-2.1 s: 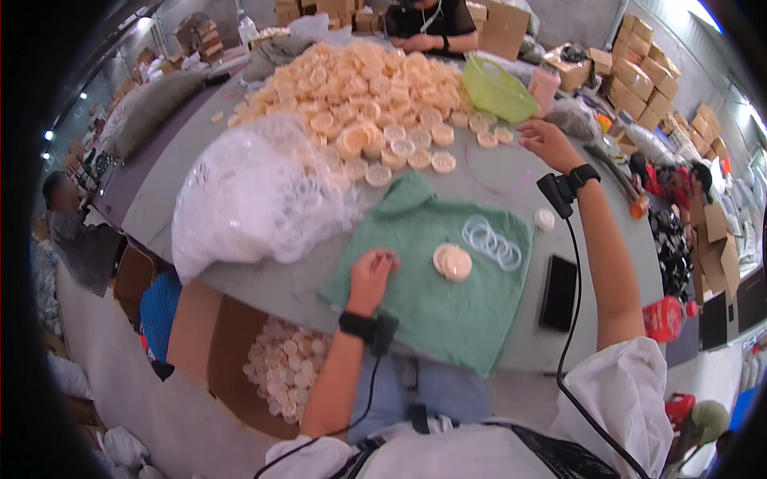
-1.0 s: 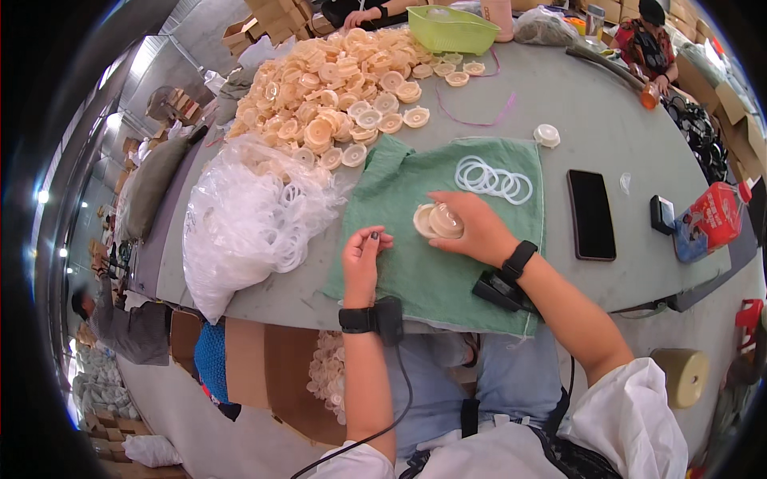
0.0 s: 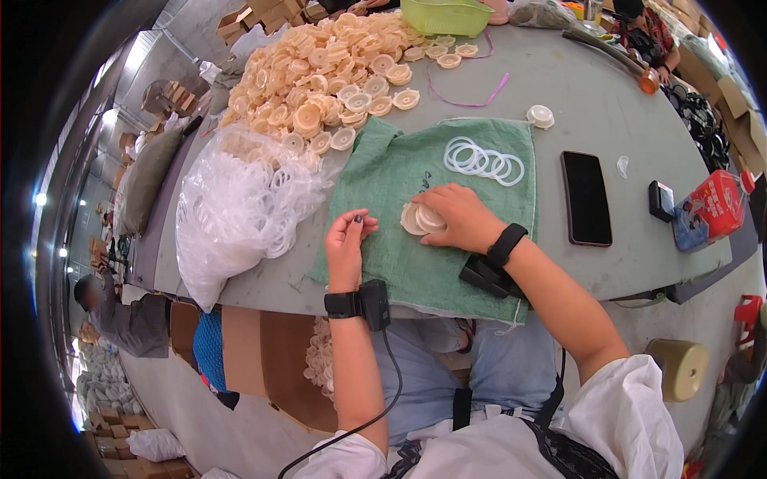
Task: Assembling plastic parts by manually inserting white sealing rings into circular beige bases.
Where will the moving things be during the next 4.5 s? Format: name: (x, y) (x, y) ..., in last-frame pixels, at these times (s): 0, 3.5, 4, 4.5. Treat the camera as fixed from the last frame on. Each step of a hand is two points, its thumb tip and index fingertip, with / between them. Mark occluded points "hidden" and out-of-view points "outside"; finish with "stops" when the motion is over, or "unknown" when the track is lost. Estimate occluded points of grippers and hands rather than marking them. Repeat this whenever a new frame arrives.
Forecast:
right hand: (428, 243)/(417, 202) (477, 152)/(478, 148) stops

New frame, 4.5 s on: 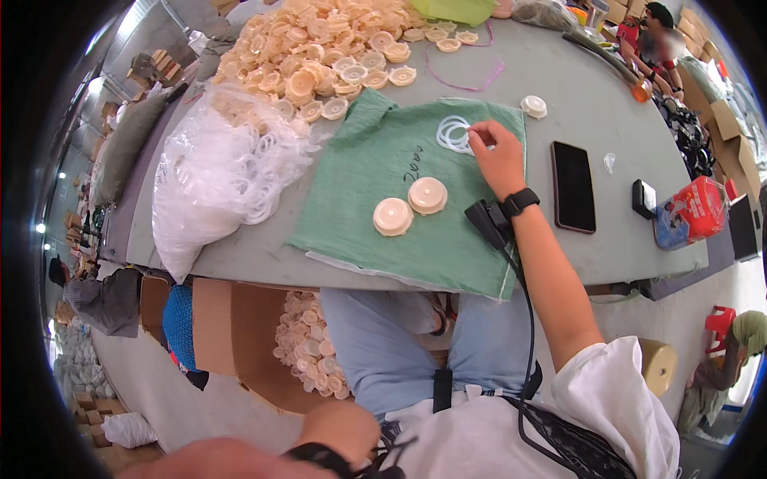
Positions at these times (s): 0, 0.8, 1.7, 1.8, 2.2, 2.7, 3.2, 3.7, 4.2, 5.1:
round beige plastic base: (392, 217) (392, 217) (392, 217) (392, 217) (392, 217) (392, 217) hidden hidden hidden (382, 202)
round beige plastic base: (427, 195) (427, 195) (427, 195) (427, 195) (427, 195) (427, 195) (427, 195) (427, 195) (402, 212) (433, 196)
white sealing ring: hidden (485, 142) (490, 130) (496, 126) (483, 140) (463, 161) (416, 210) (400, 208) (403, 203) hidden
right hand: (474, 137)/(475, 133) (479, 143)/(481, 134) (492, 137)/(495, 132) (498, 133)/(500, 130) (512, 122)/(511, 120) (469, 167)/(466, 150) (421, 200)/(422, 193) (419, 209)/(412, 198) (419, 195)/(416, 188) (471, 147)/(473, 139)

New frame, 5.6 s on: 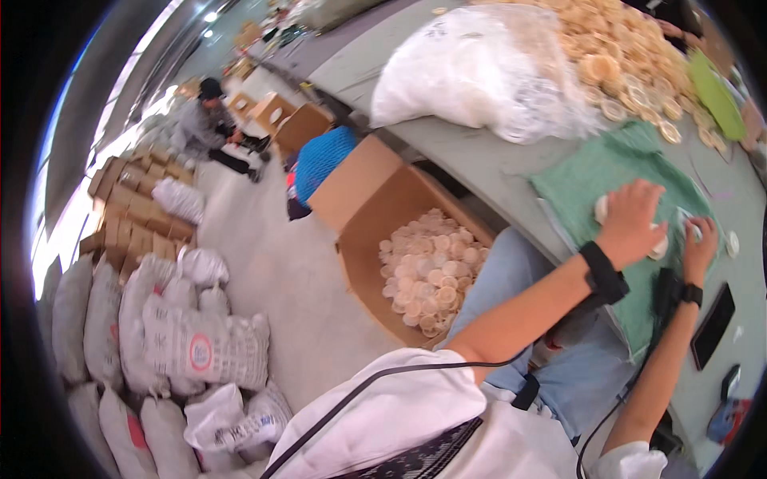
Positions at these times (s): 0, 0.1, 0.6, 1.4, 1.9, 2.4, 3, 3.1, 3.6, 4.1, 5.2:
round beige plastic base: (603, 210) (603, 210) (603, 210) (603, 210) (603, 210) (603, 210) (603, 210) (603, 210) (603, 210) (603, 210) (464, 237)
round beige plastic base: (657, 245) (657, 245) (657, 245) (657, 245) (654, 237) (651, 234) (649, 229) (650, 230) (656, 235) (654, 233) (460, 212)
white sealing ring: hidden hidden hidden (643, 206) (651, 230) (646, 228) (644, 224) (645, 225) (650, 229) (645, 227) (456, 209)
white sealing ring: hidden hidden hidden (654, 189) (632, 200) stops
left hand: (660, 227)/(656, 189) (657, 228)/(654, 190) (650, 238)/(649, 211) (635, 188)/(636, 185) (636, 232)/(641, 217) (627, 222)/(634, 209) (635, 208)/(631, 207) (639, 208)/(630, 209) (652, 231)/(644, 210) (641, 239)/(640, 210) (461, 225)/(459, 191)
right hand: (692, 224)/(695, 222) (692, 219)/(695, 217) (684, 219)/(688, 213) (652, 215)/(652, 202) (657, 247)/(660, 232) (657, 246)/(657, 229) (658, 238)/(659, 226) (658, 235)/(659, 226) (663, 223)/(663, 223) stops

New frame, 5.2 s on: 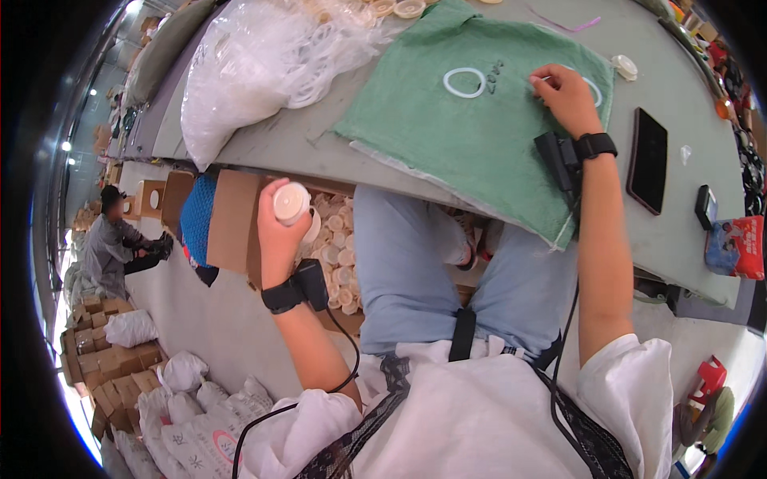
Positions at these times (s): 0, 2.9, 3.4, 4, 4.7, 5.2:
right hand: (533, 82)/(535, 80) (538, 82)/(541, 83) (544, 87)/(546, 87) (514, 83)/(516, 81) (529, 88)/(531, 83) (556, 80)/(559, 71)

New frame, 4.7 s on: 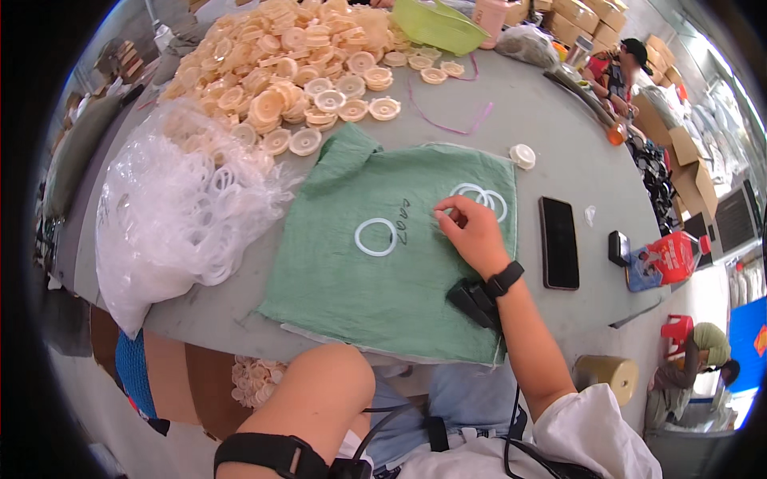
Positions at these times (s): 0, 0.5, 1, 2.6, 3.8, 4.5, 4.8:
right hand: (439, 218)/(440, 210) (465, 204)/(468, 193) (463, 204)/(466, 193) (477, 225)/(485, 206) (482, 200)/(487, 185) (507, 152)/(514, 136) (512, 157)/(527, 149)

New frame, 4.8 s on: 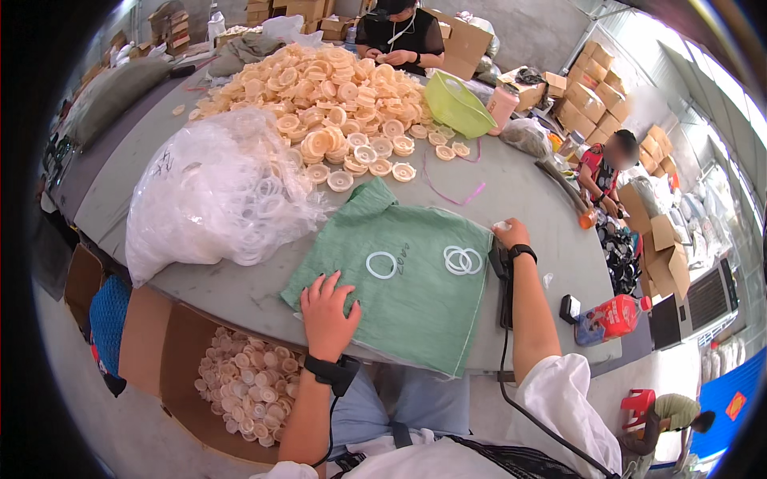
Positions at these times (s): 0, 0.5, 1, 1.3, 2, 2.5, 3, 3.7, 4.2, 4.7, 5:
small white plastic cap: (501, 226) (501, 212) (498, 155) (504, 143) hidden hidden hidden hidden hidden hidden hidden
left hand: (354, 306)/(350, 291) (354, 315)/(350, 296) (352, 295)/(356, 281) (434, 253)/(437, 238) (444, 253)/(445, 241) (440, 254)/(442, 240) (442, 252)/(445, 239) (443, 251)/(443, 238) (447, 248)/(447, 236) stops
right hand: (492, 229)/(506, 224) (496, 218)/(506, 209) (501, 155)/(499, 161) (507, 142)/(502, 151) (486, 94)/(486, 108) (480, 95)/(484, 96) (477, 96)/(479, 97) (429, 88)/(433, 89) (417, 71)/(411, 71) (402, 90)/(406, 89) (405, 97)/(413, 91)

